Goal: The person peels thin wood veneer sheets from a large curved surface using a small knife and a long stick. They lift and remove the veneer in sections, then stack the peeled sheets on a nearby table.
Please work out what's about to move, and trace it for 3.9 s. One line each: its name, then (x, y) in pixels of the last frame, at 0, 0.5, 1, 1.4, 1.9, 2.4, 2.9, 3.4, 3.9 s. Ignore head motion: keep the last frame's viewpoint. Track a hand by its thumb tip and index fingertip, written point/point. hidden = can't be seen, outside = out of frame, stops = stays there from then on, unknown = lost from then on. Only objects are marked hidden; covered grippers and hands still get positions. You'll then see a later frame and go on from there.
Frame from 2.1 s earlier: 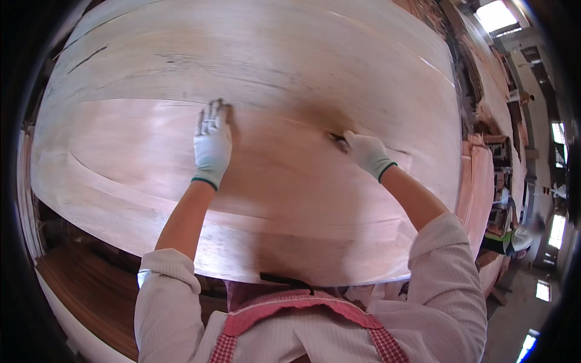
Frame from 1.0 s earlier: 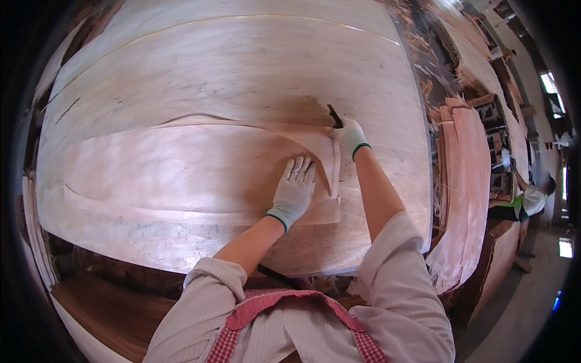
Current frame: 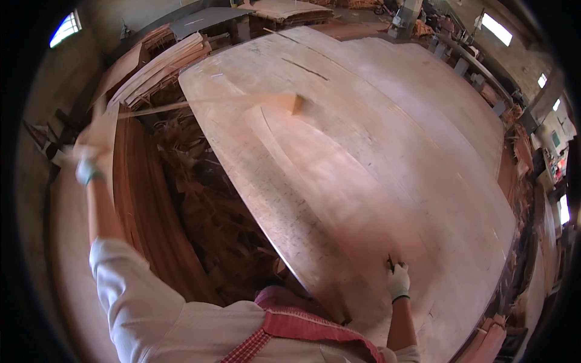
small black knife: (391, 264) (391, 262) (391, 263) (389, 261) (389, 255) (324, 283) (270, 304) (297, 206) (262, 150)
long thin veneer offcut: (218, 100) (221, 153) (238, 132) (238, 132) (193, 136) hidden hidden hidden hidden
long thin veneer offcut: (295, 177) (295, 177) (295, 177) (317, 198) (163, 146) (200, 173) hidden hidden hidden
white paper tape strip: hidden hidden hidden hidden hidden hidden hidden (299, 184) (256, 146)
left hand: (97, 148)/(94, 151) (95, 204)/(95, 207) (288, 182)/(291, 178) (311, 203)/(312, 203) (114, 146)/(115, 149) (201, 158)/(209, 150) (260, 162)/(268, 162) (298, 168)/(303, 173) (260, 124)/(263, 126)
right hand: (390, 271)/(394, 269) (388, 266)/(392, 266) (387, 270)/(395, 265) (385, 268)/(390, 267) (384, 261)/(391, 260) (319, 281)/(315, 279) (258, 303)/(258, 302) (289, 199)/(294, 198) (255, 147)/(261, 146)

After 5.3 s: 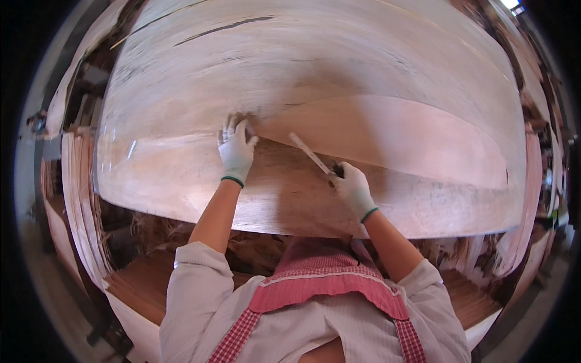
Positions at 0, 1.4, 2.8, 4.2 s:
small black knife: (337, 171) (485, 208) hidden (395, 115)
white paper tape strip: (311, 155) (483, 204) hidden hidden
left hand: (260, 133)/(250, 119) (468, 185)/(471, 176) (478, 162)/(480, 154) unknown
right hand: (330, 175)/(334, 177) (484, 202)/(481, 203) (467, 235)/(465, 237) (385, 116)/(382, 124)

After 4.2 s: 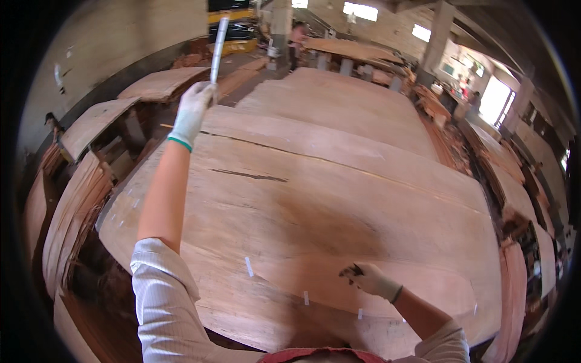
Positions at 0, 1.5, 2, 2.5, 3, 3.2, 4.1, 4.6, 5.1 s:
small black knife: (354, 271) (284, 226) (364, 300) (371, 289) (412, 287) (415, 278) (457, 278) (452, 322) (424, 362)
white paper tape strip: (218, 53) (268, 246) (350, 311) (366, 276) (407, 271) (409, 274) (455, 280) (454, 319) (454, 317)
left hand: (216, 85)/(219, 88) (230, 142)/(246, 145) (352, 291)/(353, 290) (366, 249)/(364, 246) (390, 269)/(396, 256) (401, 275)/(406, 265) (448, 281)/(456, 275) (450, 316)/(459, 311) (312, 268)/(305, 254)
right hand: (346, 271)/(345, 277) (269, 229)/(270, 212) (356, 299)/(358, 292) (364, 286)/(362, 291) (407, 277)/(404, 281) (413, 280)/(415, 281) (455, 280)/(456, 283) (449, 321)/(449, 326) (424, 358)/(420, 362)

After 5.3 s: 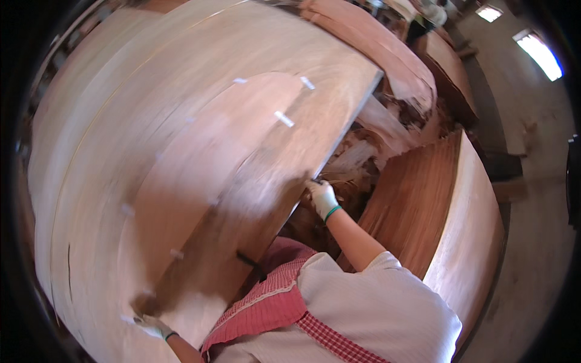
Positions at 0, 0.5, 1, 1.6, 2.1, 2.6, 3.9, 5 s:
small black knife: (316, 182) hidden hidden hidden hidden hidden outside outside
large pale cracked veneer sheet: (150, 136) (120, 237) (109, 258) (137, 227) (131, 180) stops
oval pink veneer patch: (204, 168) (179, 185) (172, 193) (194, 217) (176, 233) (176, 233) hidden hidden
left hand: (140, 311)/(130, 313) (179, 353)/(188, 352) (174, 348)/(174, 342) (208, 349)/(207, 345) (220, 338)/(227, 339) (232, 344)/(229, 343) outside unknown
right hand: (305, 181)/(309, 184) (295, 176)/(296, 177) (304, 176)/(301, 177) (322, 192)/(322, 196) (307, 215)/(304, 210) (215, 269)/(216, 261) outside outside

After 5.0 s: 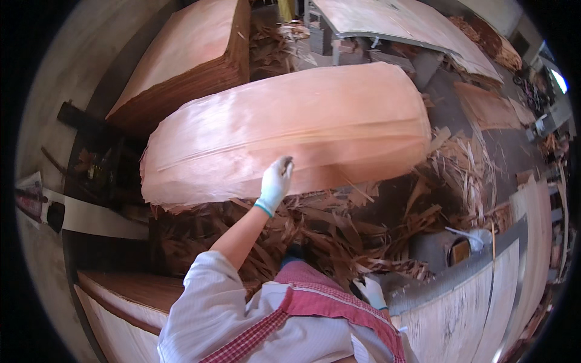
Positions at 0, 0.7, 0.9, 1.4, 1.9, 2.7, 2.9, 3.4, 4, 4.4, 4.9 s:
small black knife: (360, 284) (337, 263) (336, 262) (332, 264) (330, 210) hidden hidden hidden outside outside outside
rectangular pink veneer sheet: (281, 132) (277, 118) (276, 118) (278, 112) (343, 136) outside outside outside (470, 349) (452, 329) (463, 340)
left hand: (291, 164)/(290, 158) (258, 140)/(256, 135) (256, 139)/(255, 134) (256, 133)/(255, 131) (339, 173)/(341, 170) (474, 225)/(465, 245) (507, 253)/(499, 270) (522, 306)/(530, 301) (472, 322)/(472, 320) (460, 300)/(460, 297) (487, 312)/(488, 306)
right hand: (353, 280)/(357, 279) (328, 252)/(337, 258) (326, 250)/(337, 256) (321, 251)/(331, 256) (329, 206)/(326, 199) unknown

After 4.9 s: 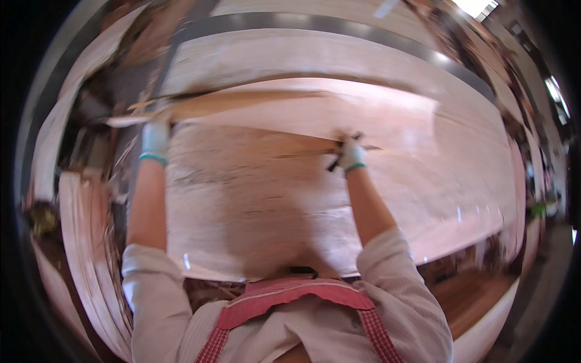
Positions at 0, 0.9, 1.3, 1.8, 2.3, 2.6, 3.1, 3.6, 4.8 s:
small black knife: (343, 152) (380, 194) (380, 195) (335, 159) (297, 151) (179, 122) (234, 119) (313, 119) (397, 179)
rectangular pink veneer sheet: (290, 109) (272, 148) (271, 149) (264, 162) stops
left hand: (170, 116)/(172, 111) (181, 188)/(184, 192) (181, 189)/(183, 194) (194, 158)/(193, 155) (161, 135)/(157, 129) (156, 134)/(150, 131) (155, 140)/(149, 134) (265, 131)/(264, 115) (184, 180)/(178, 174)
right hand: (345, 131)/(340, 137) (384, 174)/(382, 180) (382, 176)/(381, 182) (327, 164)/(332, 160) (293, 152)/(296, 153) (182, 125)/(188, 123) (236, 122)/(241, 120) (321, 122)/(322, 121) (391, 174)/(391, 175)

